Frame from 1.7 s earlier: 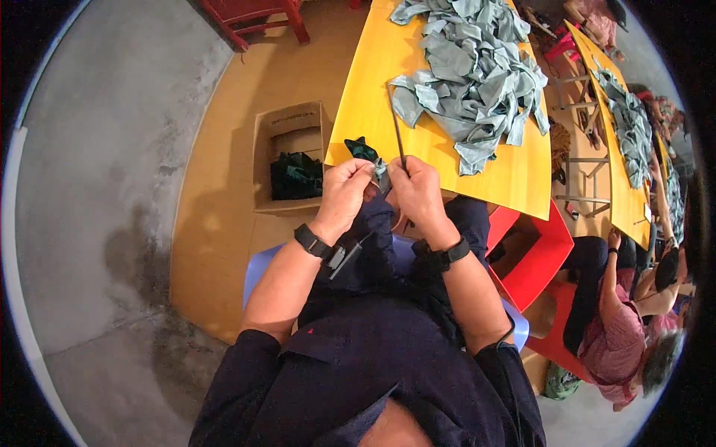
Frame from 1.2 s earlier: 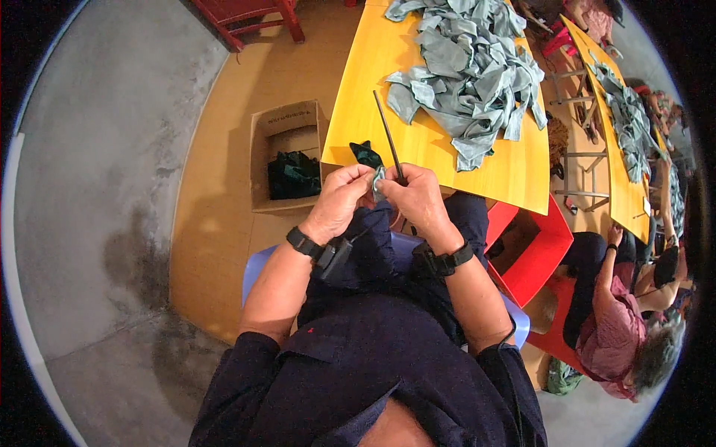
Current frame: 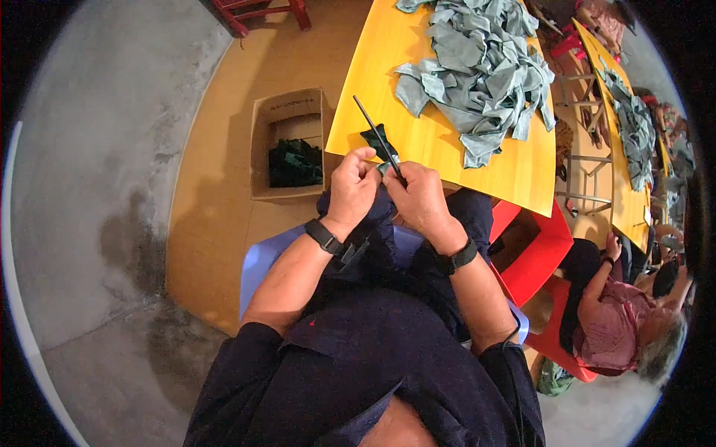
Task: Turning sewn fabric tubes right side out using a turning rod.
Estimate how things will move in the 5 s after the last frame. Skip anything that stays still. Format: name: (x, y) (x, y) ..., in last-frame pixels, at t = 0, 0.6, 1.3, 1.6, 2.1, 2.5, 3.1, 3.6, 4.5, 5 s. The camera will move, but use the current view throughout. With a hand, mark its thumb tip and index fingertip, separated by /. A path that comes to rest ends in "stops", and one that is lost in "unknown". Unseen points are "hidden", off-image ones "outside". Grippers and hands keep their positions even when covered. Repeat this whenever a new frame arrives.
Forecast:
green velvet fabric tube with grey backing: (381, 150) (384, 146) (375, 134) (375, 135) (377, 139) (376, 138) (389, 161) (392, 164) (402, 178) (406, 176)
thin dark turning rod: (380, 141) (359, 168) (407, 192) (405, 196) (405, 199) (394, 198) (394, 235) (394, 227) (394, 239) (399, 245)
left hand: (376, 168)/(376, 168) (378, 172)/(389, 182) (365, 154)/(380, 156) (367, 156)/(381, 158) (372, 160)/(384, 164) (377, 158)/(389, 165) (390, 188)/(401, 194) (392, 197)/(402, 205) (402, 186)/(407, 195) (404, 200)/(412, 208)
right hand: (390, 176)/(397, 180) (395, 185)/(398, 181) (424, 217)/(433, 227) (422, 221)/(432, 231) (417, 220)/(426, 229) (398, 222)/(404, 239) (407, 214)/(402, 221) (396, 186)/(394, 193) (410, 184)/(413, 195) (409, 192)/(407, 192)

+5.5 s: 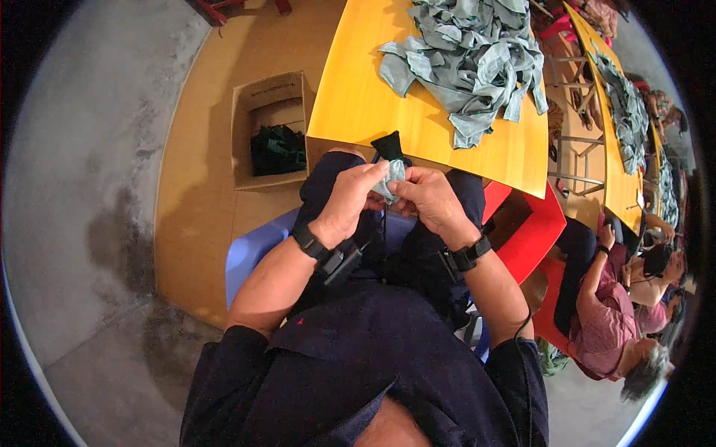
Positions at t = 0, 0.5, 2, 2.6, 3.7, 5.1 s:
green velvet fabric tube with grey backing: (390, 167) (386, 166) (388, 157) (383, 146) (385, 162) (371, 128)
thin dark turning rod: (385, 227) (382, 228) (388, 234) (385, 233) (383, 234) (386, 185)
left hand: (383, 166)/(395, 177) (383, 174)/(395, 186) (397, 186)/(402, 203) (391, 182)/(396, 204) (389, 203)/(390, 221) (364, 125)/(384, 141)
right hand: (391, 183)/(391, 188) (394, 184)/(400, 195) (397, 167)/(399, 177) (387, 149)/(388, 150) (377, 190)/(386, 195) (390, 205)/(384, 222)

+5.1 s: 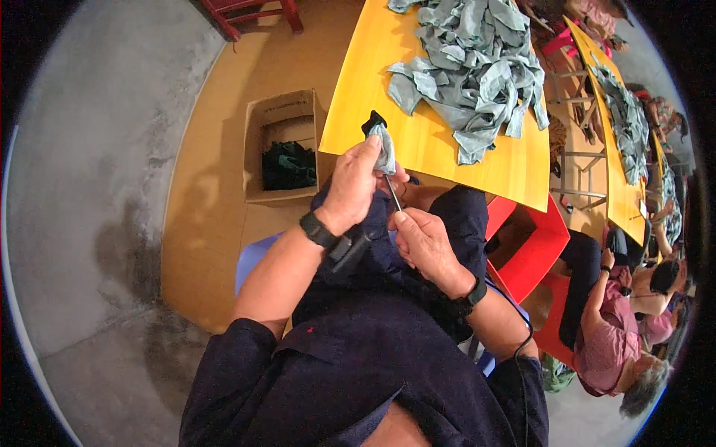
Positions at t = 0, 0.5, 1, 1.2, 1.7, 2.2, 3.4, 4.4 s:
green velvet fabric tube with grey backing: (380, 142) (370, 150) (423, 81) (397, 126) (392, 141) (386, 145) (376, 145) (379, 134)
thin dark turning rod: (394, 196) (398, 199) (408, 168) (392, 195) (392, 203) (392, 204) (389, 197) (388, 188)
left hand: (374, 139)/(392, 154) (377, 147)/(391, 166) (416, 118)/(408, 125) (396, 155)/(391, 173) (386, 156)/(383, 171) (386, 170)/(381, 175) (382, 151)/(387, 162) (376, 148)/(383, 149)
right hand: (397, 215)/(391, 232) (402, 212)/(408, 220) (413, 166)/(403, 182) (395, 199)/(387, 213) (395, 210)/(387, 225) (395, 218)/(390, 234) (391, 212)/(387, 230) (391, 206)/(394, 214)

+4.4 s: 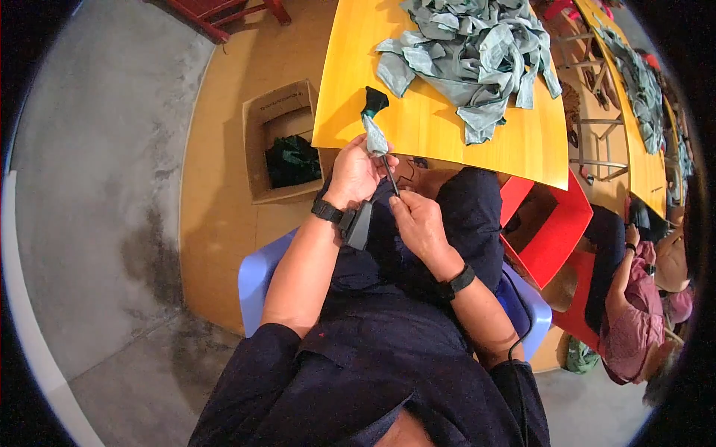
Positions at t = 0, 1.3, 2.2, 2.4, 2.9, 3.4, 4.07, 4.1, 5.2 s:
green velvet fabric tube with grey backing: (374, 121) (362, 131) (353, 125) (357, 128) (337, 116) (341, 119) (330, 110) (328, 112) (352, 137)
thin dark turning rod: (390, 180) (392, 179) (389, 177) (388, 178) (373, 165) (372, 161) (351, 142) (348, 143) (386, 161)
left hand: (373, 137)/(381, 137) (373, 144)/(380, 149) (347, 131)/(368, 135) (348, 136)/(375, 140) (335, 116)/(361, 121) (362, 120)/(369, 145) (370, 137)/(370, 156) (377, 144)/(377, 162) (348, 181)/(345, 155)
right hand: (395, 200)/(400, 207) (398, 196)/(406, 207) (395, 193)/(405, 200) (392, 196)/(401, 203) (380, 185)/(390, 191) (381, 180)/(386, 182) (377, 186)/(380, 189) (375, 181)/(377, 184) (402, 179)/(400, 210)

